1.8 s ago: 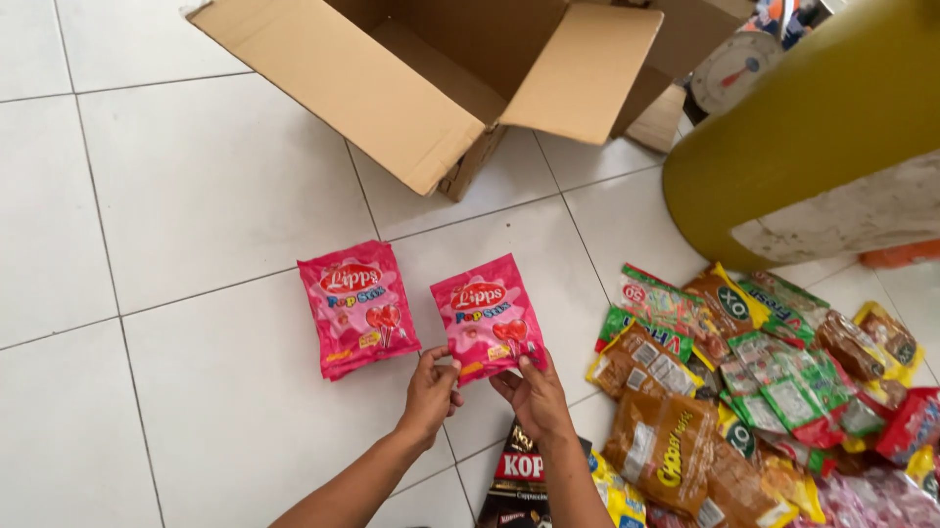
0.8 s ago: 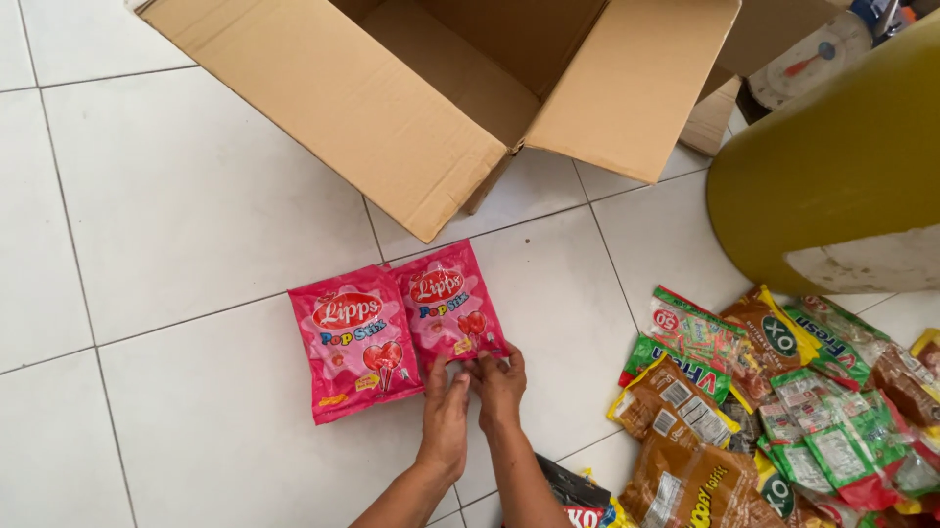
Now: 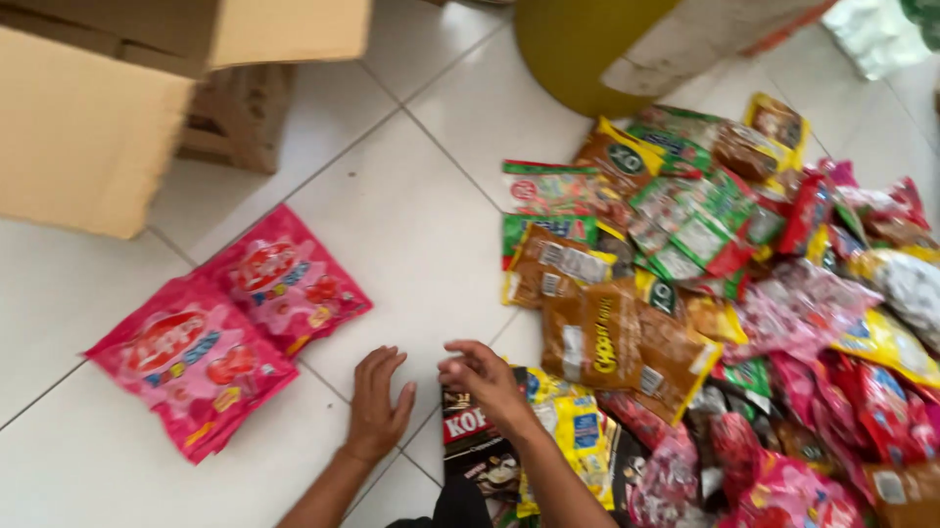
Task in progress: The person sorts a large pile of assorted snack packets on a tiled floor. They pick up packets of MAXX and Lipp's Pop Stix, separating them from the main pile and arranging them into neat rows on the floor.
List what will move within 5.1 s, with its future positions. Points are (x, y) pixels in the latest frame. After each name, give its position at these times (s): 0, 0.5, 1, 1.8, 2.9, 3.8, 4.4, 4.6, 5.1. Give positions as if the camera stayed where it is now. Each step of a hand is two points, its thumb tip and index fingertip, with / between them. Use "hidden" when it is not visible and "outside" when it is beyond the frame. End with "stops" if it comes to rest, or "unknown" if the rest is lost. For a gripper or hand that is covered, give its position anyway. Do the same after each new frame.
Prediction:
pink Lipps Pop Stix packet: hidden hidden hidden hidden outside outside outside (644, 453) (599, 439)
magenta Mentos packet: hidden hidden outside outside (567, 453) (533, 411) stops
magenta Mentos packet: hidden hidden hidden hidden hidden outside (582, 463) (621, 376) (617, 367)
magenta Mentos packet: hidden hidden hidden hidden hidden hidden (629, 467) (661, 374) (666, 353)
left hand: (409, 383)/(399, 355) (444, 374)/(448, 349) (571, 426)/(591, 417) (661, 475)/(642, 439) (624, 466)/(652, 422) outside outside/(713, 519) (721, 449)/(747, 431) outside
right hand: (455, 365)/(450, 348) (646, 423)/(638, 411) (670, 481)/(692, 471) outside outside outside outside outside outside

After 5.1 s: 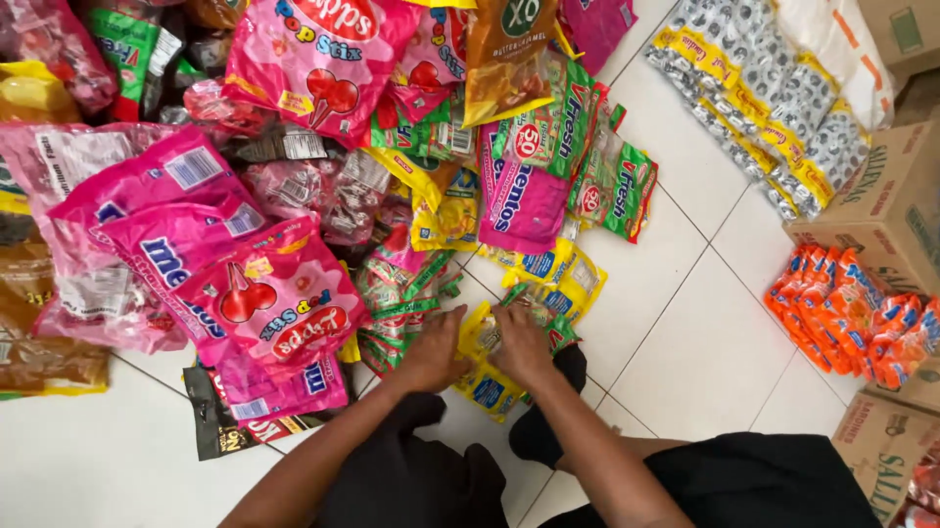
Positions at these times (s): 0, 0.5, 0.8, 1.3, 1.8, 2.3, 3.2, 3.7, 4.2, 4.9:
pink Lipps Pop Stix packet: (279, 301) (279, 301) (279, 301) (279, 301) (279, 301) (279, 301) (274, 321) (270, 335) (191, 391) (146, 471)
yellow MAXX candy packet: (488, 364) (412, 327) (187, 240) (169, 231) (167, 248) (244, 184) (309, 366) stops
green V Fresh candy packet: (540, 320) (510, 339) (480, 362) (371, 233) (322, 299) stops
magenta Mentos packet: (147, 188) (147, 188) (147, 188) (147, 188) (147, 188) (147, 188) (109, 296) (95, 476) stops
left hand: (470, 361)/(459, 304) (406, 361)/(403, 325) (148, 278)/(60, 252) (165, 291)/(53, 264) (146, 313)/(62, 282) (167, 286)/(131, 237) (261, 323)/(225, 304) (31, 510)/outside outside (230, 472)/(228, 461)
right hand: (486, 365)/(487, 318) (505, 327)/(530, 279) (493, 338)/(513, 301) (380, 236)/(380, 196) (260, 297)/(190, 231) (310, 203)/(275, 162) (228, 334)/(103, 334) (208, 384)/(194, 352) (141, 410)/(133, 396) (106, 446)/(99, 436)

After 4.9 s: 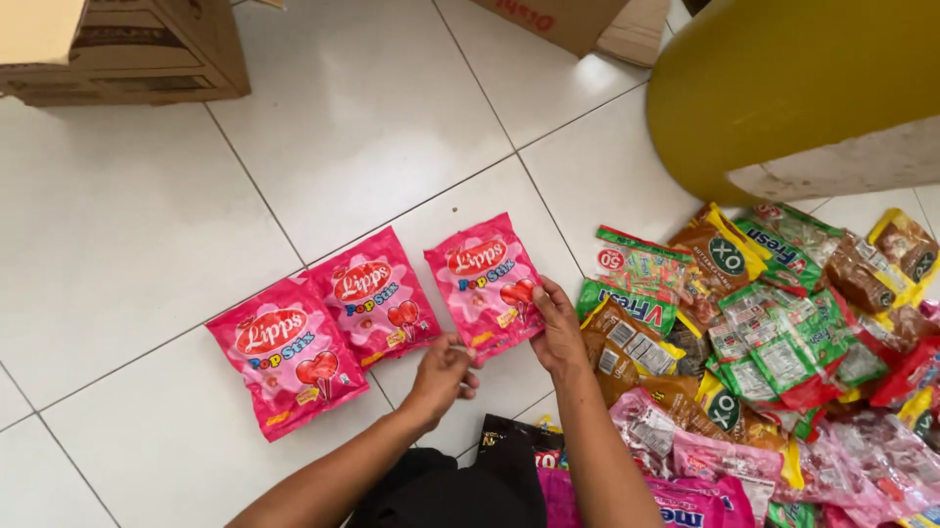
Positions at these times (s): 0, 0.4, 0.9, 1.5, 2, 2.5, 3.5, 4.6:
pink Lipps Pop Stix packet: (486, 286) (462, 282) (460, 253) (469, 210) stops
pink Lipps Pop Stix packet: (727, 466) (727, 466) (727, 466) (727, 466) (727, 466) (727, 466) (727, 466) (751, 448)
magenta Mentos packet: (566, 502) (566, 502) (566, 502) (566, 502) (566, 502) (566, 502) (584, 435) (527, 489)
magenta Mentos packet: (690, 506) (690, 506) (690, 506) (690, 506) (707, 468) (716, 449) (753, 441) (629, 507)
left hand: (472, 355)/(471, 346) (457, 345)/(453, 336) (484, 366)/(481, 317) (466, 337)/(464, 286) (559, 377)/(568, 343) (620, 424)/(626, 392) (587, 401)/(594, 373) (649, 372)/(648, 425)
right hand: (537, 290)/(535, 278) (504, 302)/(507, 281) (503, 279)/(511, 263) (499, 298)/(512, 274) (737, 441)/(735, 427) (720, 459)/(745, 446) (750, 462)/(774, 437) (731, 455)/(732, 428)

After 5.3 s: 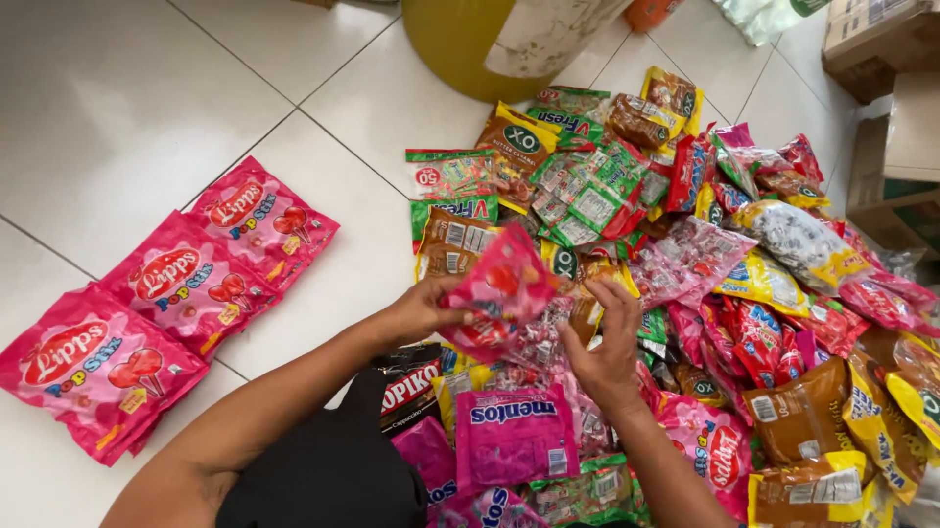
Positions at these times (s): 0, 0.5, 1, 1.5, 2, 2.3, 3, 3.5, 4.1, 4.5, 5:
pink Lipps Pop Stix packet: (499, 290) (488, 321) (435, 250) (338, 194) (292, 183) (332, 182) stops
pink Lipps Pop Stix packet: (543, 334) (543, 334) (543, 334) (543, 334) (543, 334) (543, 334) (543, 334) (513, 314) (536, 333) (616, 340) (664, 397)
green and red V Fresh packet: (452, 183) (452, 183) (452, 183) (452, 183) (452, 183) (420, 195) (432, 276) (406, 264) (410, 294) (406, 287) (406, 287)
brown and yellow toffee packet: (455, 245) (455, 245) (455, 245) (455, 245) (455, 245) (455, 245) (442, 276) (435, 293) (439, 334) stops
left hand: (472, 318)/(484, 296) (473, 317)/(475, 275) (424, 305)/(423, 288) (342, 246)/(328, 236) (347, 254)/(299, 212) (354, 260)/(316, 217) (416, 321)/(423, 268) (414, 317)/(412, 300) (410, 327)/(369, 270) (560, 380)/(554, 292) (610, 414)/(612, 386)
right hand: (561, 328)/(585, 285) (517, 353)/(518, 336) (464, 280)/(457, 268) (388, 210)/(381, 191) (349, 205)/(345, 188) (375, 199)/(393, 160) (418, 313)/(413, 299) (442, 349)/(442, 293) (541, 356)/(541, 344) (690, 370)/(704, 349) (754, 404)/(754, 374)

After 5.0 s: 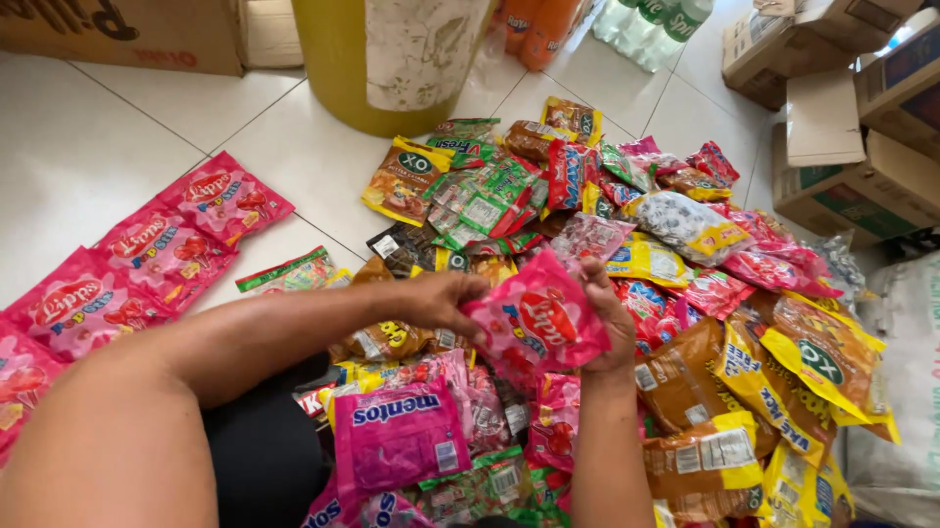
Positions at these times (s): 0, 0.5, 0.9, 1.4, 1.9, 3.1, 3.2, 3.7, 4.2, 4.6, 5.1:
pink Lipps Pop Stix packet: (536, 320) (444, 250) (362, 193) (306, 185) (305, 184) (308, 156) stops
pink Lipps Pop Stix packet: hidden hidden hidden hidden hidden hidden hidden (561, 267) (568, 265) (538, 266) (485, 250)
brown Choosy toffee packet: (385, 334) (385, 334) (385, 334) (385, 334) (385, 334) (389, 329) (389, 323) (399, 311) (420, 316) stops
left hand: (480, 337)/(486, 316) (436, 256)/(438, 258) (362, 225)/(354, 223) (307, 205)/(281, 206) (304, 209)/(267, 197) (378, 263)/(385, 252) (386, 272)/(393, 256) (411, 305)/(431, 283) (466, 296)/(488, 275) (523, 294)/(546, 243) (470, 257)/(476, 246)
right hand: (591, 292)/(587, 265) (475, 266)/(463, 263) (394, 213)/(395, 203) (336, 199)/(342, 189) (341, 197)/(343, 185) (416, 265)/(419, 256) (430, 282)/(432, 270) (547, 295)/(545, 272) (565, 283)/(562, 277) (560, 262)/(559, 260) (521, 278)/(500, 285)

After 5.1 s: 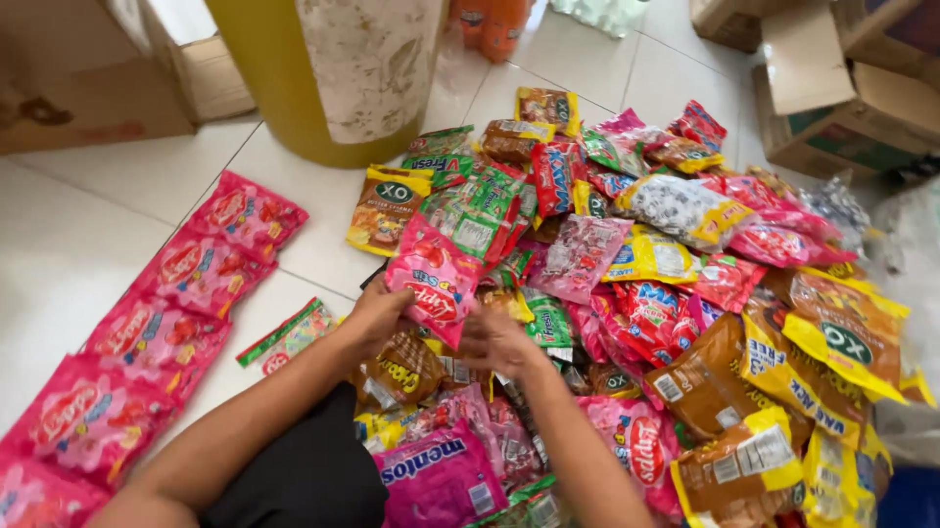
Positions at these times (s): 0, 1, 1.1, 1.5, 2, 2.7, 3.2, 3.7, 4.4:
pink Lipps Pop Stix packet: (435, 279) (365, 401) (345, 399) (236, 435) outside (58, 491) (62, 426) (62, 426) hidden
brown Choosy toffee packet: (397, 370) (397, 370) (397, 370) (397, 370) (397, 370) (397, 370) (397, 370) (357, 361) (319, 359)
left hand: (415, 294)/(421, 279) (340, 374)/(350, 356) (299, 375)/(310, 346) (160, 499)/(157, 470) outside outside (118, 435)/(112, 415) (323, 414)/(345, 391) (499, 412)/(507, 387)
right hand: (477, 303)/(462, 311) (368, 410)/(369, 342) (343, 416)/(352, 372) (234, 444)/(240, 426) outside/(152, 494) (104, 470)/(99, 438) (265, 405)/(263, 393) (522, 382)/(528, 369) (547, 433)/(555, 404)

